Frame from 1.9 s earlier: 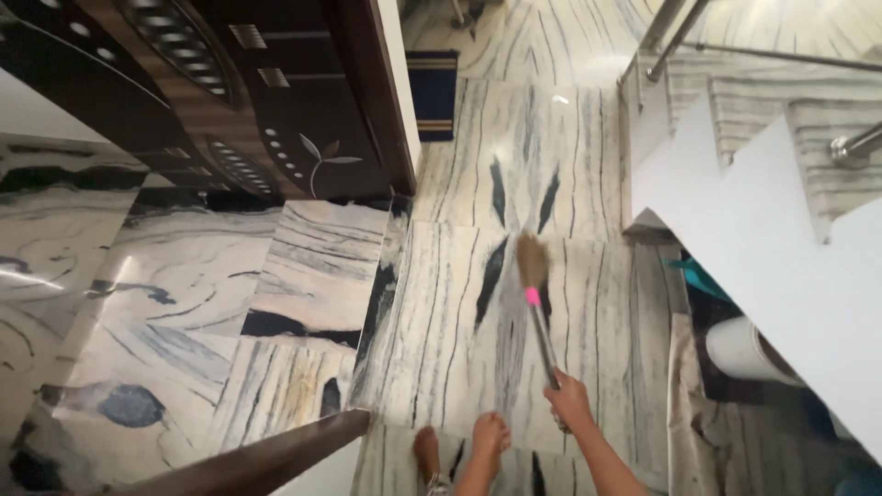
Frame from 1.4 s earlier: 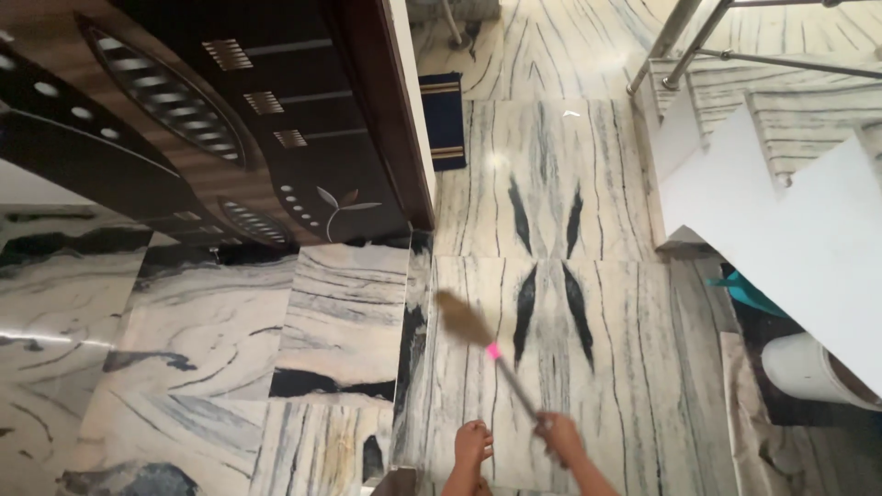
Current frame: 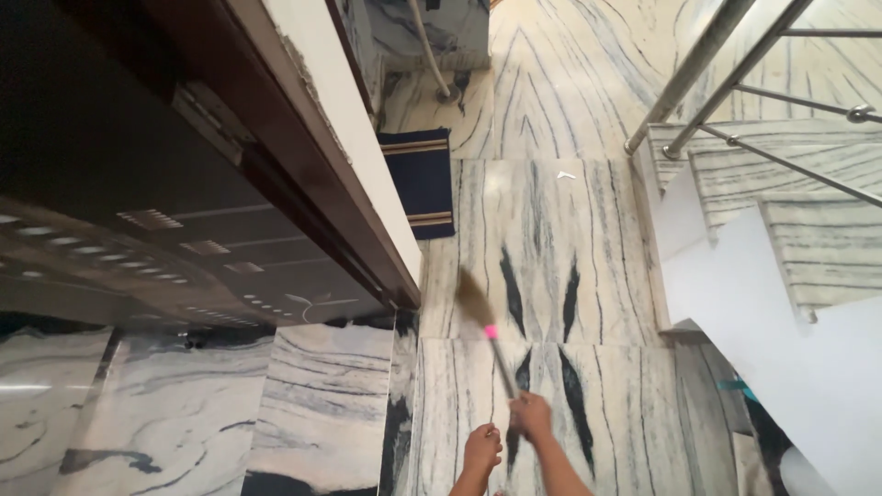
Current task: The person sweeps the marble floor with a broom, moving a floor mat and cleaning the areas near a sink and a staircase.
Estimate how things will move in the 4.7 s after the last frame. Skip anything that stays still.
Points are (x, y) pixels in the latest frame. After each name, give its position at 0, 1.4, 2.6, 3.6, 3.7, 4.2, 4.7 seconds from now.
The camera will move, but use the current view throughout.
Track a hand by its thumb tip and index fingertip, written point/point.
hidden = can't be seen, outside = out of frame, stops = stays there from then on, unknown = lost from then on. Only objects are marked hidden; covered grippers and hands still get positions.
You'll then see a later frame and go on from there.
grass broom with pink collar and metal handle: (491, 332) (542, 440) (554, 337) (628, 251) (648, 247) (645, 286) (611, 256)
left hand: (501, 423)/(501, 418) (462, 456)/(474, 449) (482, 339)/(485, 344) (562, 338)/(563, 346) (579, 338)/(581, 344) (580, 335)/(583, 340) (563, 331)/(562, 334)
right hand: (504, 393)/(507, 391) (481, 483)/(485, 482) (493, 357)/(496, 362) (595, 319)/(602, 320) (604, 317)/(611, 319) (595, 339)/(611, 337) (575, 325)/(584, 320)

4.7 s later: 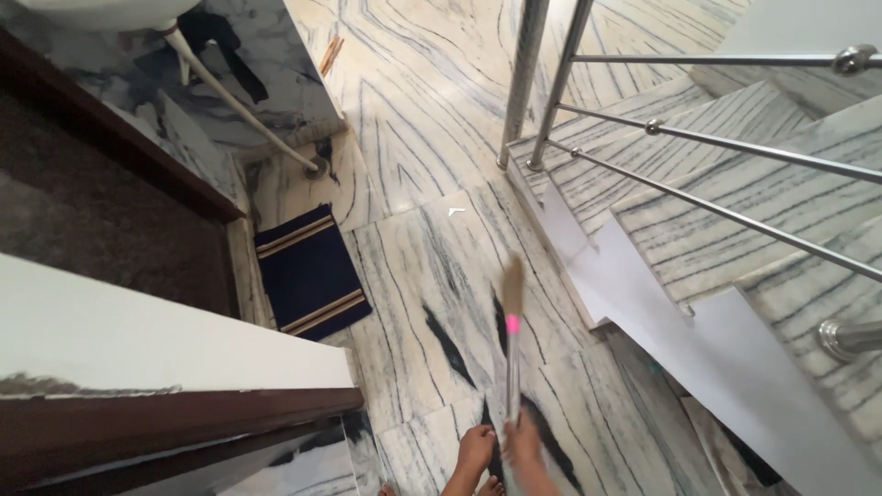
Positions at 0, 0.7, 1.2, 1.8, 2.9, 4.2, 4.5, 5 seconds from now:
grass broom with pink collar and metal handle: (513, 324) (433, 362) (447, 299) (433, 258) (484, 230) (501, 246) (473, 184) (471, 244)
left hand: (495, 425)/(496, 424) (486, 436)/(488, 450) (479, 387)/(489, 402) (461, 347)/(467, 346) (535, 272)/(539, 273) (469, 277)/(471, 287) (443, 236)/(452, 246) (438, 274)/(435, 291)
right hand: (505, 412)/(512, 400) (481, 448)/(484, 420) (481, 386)/(485, 366) (457, 327)/(462, 312) (536, 264)/(538, 253) (466, 279)/(475, 289) (450, 234)/(461, 235) (429, 272)/(426, 286)

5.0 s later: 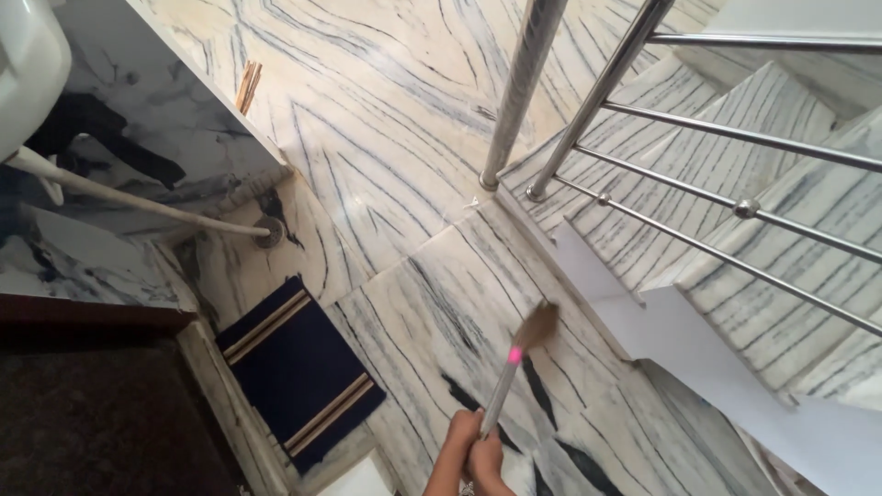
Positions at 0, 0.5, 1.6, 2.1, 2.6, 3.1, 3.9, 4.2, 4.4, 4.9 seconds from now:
grass broom with pink collar and metal handle: (515, 355) (470, 276) (412, 309) (402, 306) (335, 378) (304, 410) (295, 317) (280, 308) (289, 315) (322, 322)
left hand: (486, 403)/(485, 423) (481, 378)/(483, 383) (489, 337)/(493, 335) (463, 384)/(462, 381) (408, 389)/(417, 387) (376, 394)/(385, 393) (385, 384)/(389, 385) (405, 364)/(406, 367) (401, 377)/(404, 381) (361, 409)/(366, 415)
right hand: (480, 414)/(475, 422) (485, 373)/(483, 375) (508, 363)/(505, 358) (476, 350)/(481, 349) (420, 390)/(414, 368) (398, 407)/(388, 387) (388, 334)/(385, 318) (393, 323)/(386, 302) (386, 344)/(378, 323) (373, 370)/(362, 352)

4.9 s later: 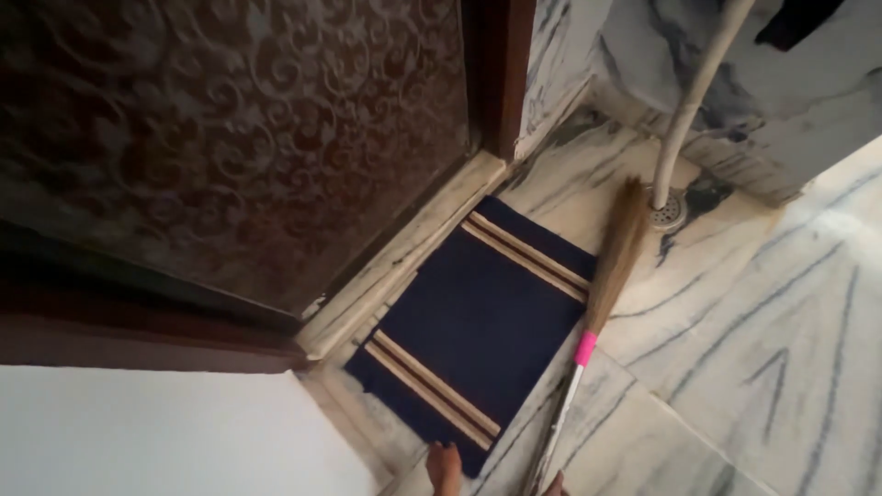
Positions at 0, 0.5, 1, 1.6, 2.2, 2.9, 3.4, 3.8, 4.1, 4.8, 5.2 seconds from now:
navy floor mat with tan stripes: (475, 328) (502, 331) (614, 368) (613, 356) (720, 447) (693, 466) outside (756, 427) (731, 465) (666, 431) (565, 384)
left hand: (453, 432)/(445, 439) (458, 332)/(456, 336) (620, 327)/(628, 312) (570, 290)/(568, 291) (588, 285)/(582, 265) (687, 395)/(710, 396) (651, 395)/(665, 357) (624, 383)/(640, 338) (663, 367)/(684, 308) (657, 348)/(638, 319) (561, 272)/(538, 275)
right hand: (525, 455)/(547, 423) (570, 369)/(572, 347) (644, 369)/(699, 303) (684, 317)/(692, 319) (777, 371)/(765, 358) (737, 399)/(736, 360) outside (804, 368)/(789, 360) outside/(859, 409) (843, 402)/(809, 371) (651, 363)/(678, 311)

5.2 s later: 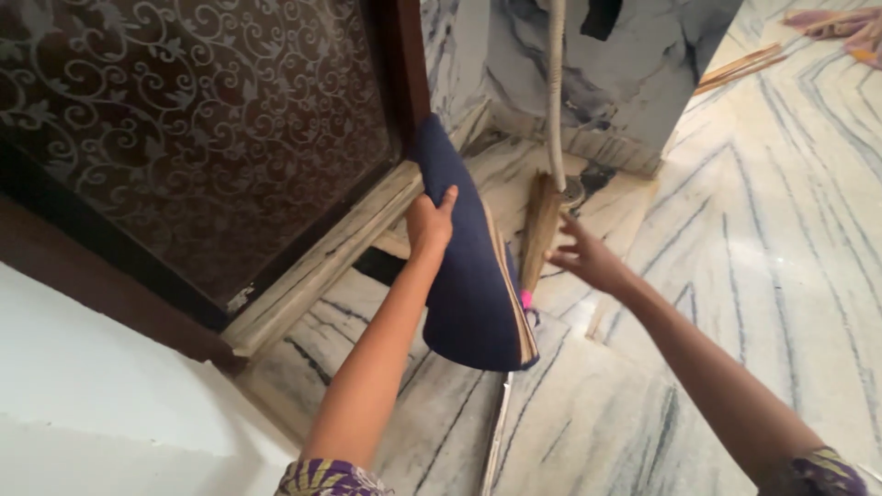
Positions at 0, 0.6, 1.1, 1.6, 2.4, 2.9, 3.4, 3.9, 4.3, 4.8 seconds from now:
navy floor mat with tan stripes: (471, 269) (462, 263) (473, 262) (495, 262) (510, 281) (541, 273) (504, 309) (509, 323) (517, 294) (519, 296)
left hand: (458, 187)/(443, 205) (448, 188)/(440, 210) (489, 209)/(482, 213) (466, 243)/(443, 237) (494, 246)/(487, 262) (540, 349)/(536, 258) (484, 252)/(486, 225) (491, 241)/(484, 250) (500, 237)/(494, 241) (472, 212)/(482, 201)
right hand: (548, 251)/(562, 209) (514, 260)/(524, 240) (466, 283)/(481, 251) (509, 267)/(504, 243) (519, 248)/(515, 242) (553, 228)/(549, 224) (522, 268)/(533, 219) (520, 287)/(515, 252) (564, 225)/(553, 210) (527, 253)/(501, 227)

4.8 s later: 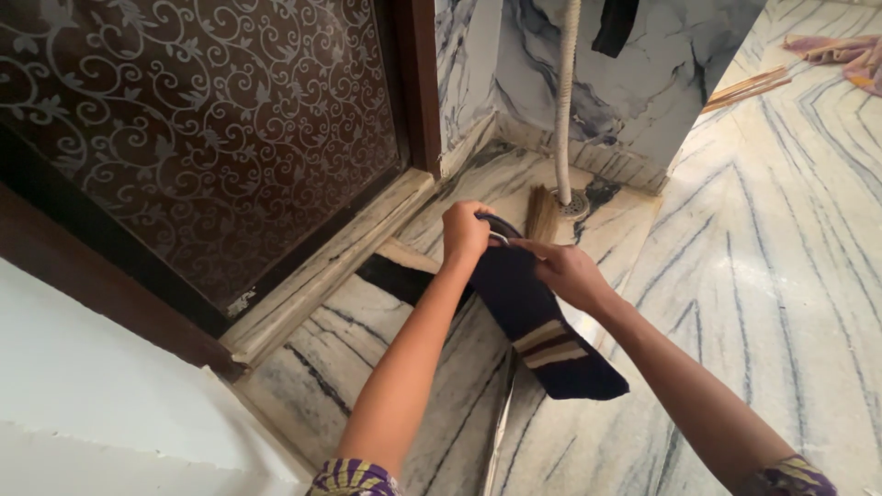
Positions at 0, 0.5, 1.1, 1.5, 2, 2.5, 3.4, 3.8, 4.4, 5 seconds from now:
grass broom with pink collar and metal handle: (525, 320) (525, 320) (525, 320) (525, 320) (525, 320) (525, 320) (530, 274) (454, 283) (485, 328) (512, 245)
navy floor mat with tan stripes: (531, 310) (537, 249) (525, 277) (482, 267) (484, 279) (592, 286) (603, 323) stops
left hand: (484, 223)/(494, 212) (542, 199)/(537, 146) (530, 283)/(507, 206) (482, 256)/(469, 234) (503, 234)/(484, 225) (568, 261)/(551, 247) (521, 313)/(525, 330) (496, 316)/(508, 321) (510, 365)/(520, 368) (550, 294)/(549, 301)
right hand: (539, 267)/(514, 240) (571, 220)/(568, 201) (528, 215)/(523, 202) (543, 214)/(535, 206) (481, 301)/(516, 255) (599, 288)/(607, 282) (536, 373)/(537, 372) (562, 387)/(551, 339) (610, 372)/(589, 340) (575, 334)/(571, 299)

